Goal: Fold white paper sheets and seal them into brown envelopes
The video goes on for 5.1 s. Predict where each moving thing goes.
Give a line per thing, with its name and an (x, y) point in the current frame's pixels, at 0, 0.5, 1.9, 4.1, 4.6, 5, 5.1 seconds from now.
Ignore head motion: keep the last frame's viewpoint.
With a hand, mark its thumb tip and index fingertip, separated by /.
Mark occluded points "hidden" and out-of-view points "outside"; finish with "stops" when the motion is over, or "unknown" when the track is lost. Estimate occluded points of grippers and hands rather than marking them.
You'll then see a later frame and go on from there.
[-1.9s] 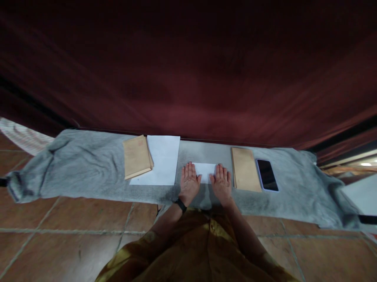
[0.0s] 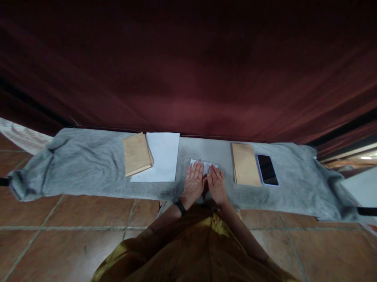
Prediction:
brown envelope: (137, 154) (137, 154) (137, 154) (136, 154) (144, 157) (151, 160) (152, 160)
left hand: (204, 178)/(204, 166) (201, 176)/(201, 164) (194, 176)/(190, 165) (136, 166)/(131, 165) unknown
right hand: (210, 177)/(208, 167) (205, 177)/(207, 166) (207, 180)/(212, 169) (205, 168)/(206, 162) (214, 166)/(212, 167) (194, 175)/(191, 171) (192, 176)/(189, 171)

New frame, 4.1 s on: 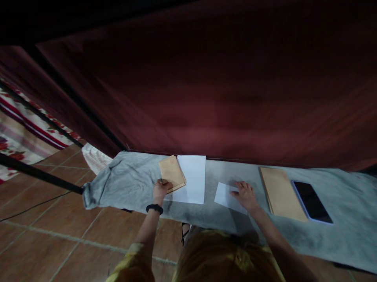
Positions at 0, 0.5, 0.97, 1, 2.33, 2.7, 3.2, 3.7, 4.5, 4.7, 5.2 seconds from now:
folded white paper: (232, 197) (237, 197) (240, 195) stops
brown envelope: (171, 173) (178, 176) (186, 179) (186, 179) (202, 195) (210, 201) (218, 208) (219, 214) (220, 212) (225, 210) (229, 212)
right hand: (234, 191)/(235, 185) (244, 190)/(242, 190) (225, 198)/(221, 193) (222, 197)/(218, 193) (226, 205)/(220, 200) (228, 207)/(225, 205) (239, 207)/(236, 204) (239, 209)/(238, 206) (239, 209)/(235, 209) (244, 208)/(236, 209) (246, 215)/(242, 213)

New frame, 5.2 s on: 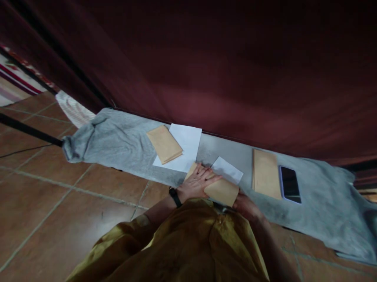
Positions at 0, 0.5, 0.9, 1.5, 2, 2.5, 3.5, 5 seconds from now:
folded white paper: (227, 172) (227, 172) (227, 172) (224, 172) (235, 168) (225, 177) (226, 172) hidden
brown envelope: (213, 185) (211, 188) (203, 179) (187, 170) (188, 170) (188, 171) (204, 176) (217, 167)
left hand: (210, 199)/(220, 178) (210, 199)/(223, 181) (204, 192)/(211, 169) (186, 179)/(192, 159) (188, 180)/(192, 159) (188, 183)/(193, 160) (204, 188)/(213, 166) (211, 176)/(206, 160)
right hand: (229, 189)/(226, 187) (225, 198)/(224, 191) (239, 181)/(237, 182) (233, 178)/(239, 176) (245, 174)/(243, 172) (234, 177)/(233, 178) (224, 172)/(219, 177) (234, 178)/(232, 177)

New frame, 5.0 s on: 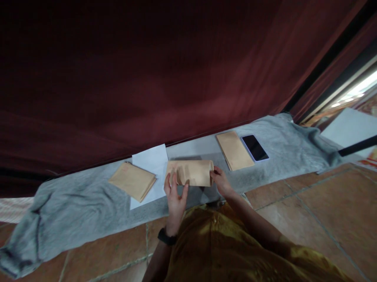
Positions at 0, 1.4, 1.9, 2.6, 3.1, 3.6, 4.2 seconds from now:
brown envelope: (190, 173) (195, 164) stops
left hand: (187, 185)/(176, 174) (190, 179)/(188, 172) (205, 159)/(202, 148) (204, 164)/(204, 155) (204, 170)/(205, 161) (199, 188)/(201, 180) (197, 185)/(201, 180)
right hand: (209, 173)/(208, 172) (210, 183)/(203, 180) (208, 183)/(201, 180) (208, 184)/(201, 180) (207, 184)/(201, 181) (207, 176)/(200, 172) (201, 164)/(197, 156)

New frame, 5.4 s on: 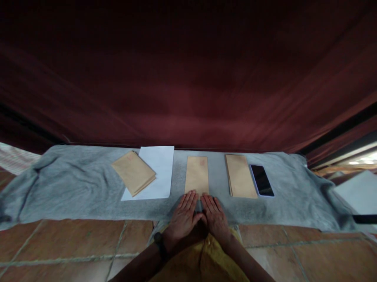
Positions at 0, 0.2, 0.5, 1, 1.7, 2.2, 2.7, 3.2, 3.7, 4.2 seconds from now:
left hand: (202, 215)/(200, 195) (206, 216)/(203, 196) (206, 200)/(206, 186) (209, 175)/(207, 165) (189, 196)/(188, 182) (196, 191)/(193, 181) (203, 196)/(196, 181) (189, 196)/(191, 185) (208, 175)/(208, 165) (209, 180)/(211, 170)
right hand: (203, 213)/(201, 198) (204, 214)/(202, 199) (201, 213)/(199, 201) (201, 211)/(199, 197) (201, 209)/(200, 197) (203, 200)/(201, 191) (206, 197)/(203, 199) (207, 211)/(203, 198) stops

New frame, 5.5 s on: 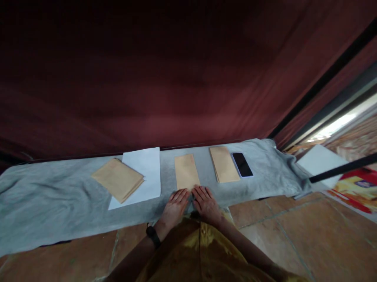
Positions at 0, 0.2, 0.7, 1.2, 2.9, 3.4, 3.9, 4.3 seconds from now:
brown envelope: (187, 174) (187, 173) (189, 173) (217, 160) (224, 165) stops
left hand: (184, 203)/(191, 194) (181, 201)/(190, 192) (185, 198)/(191, 194) (193, 198)/(196, 193) (190, 206)/(197, 201) (162, 195)/(156, 187) (152, 193)/(153, 194) (148, 191)/(146, 195)
right hand: (194, 202)/(191, 191) (198, 199)/(194, 189) (196, 192)/(197, 198) (221, 175)/(221, 182) unknown

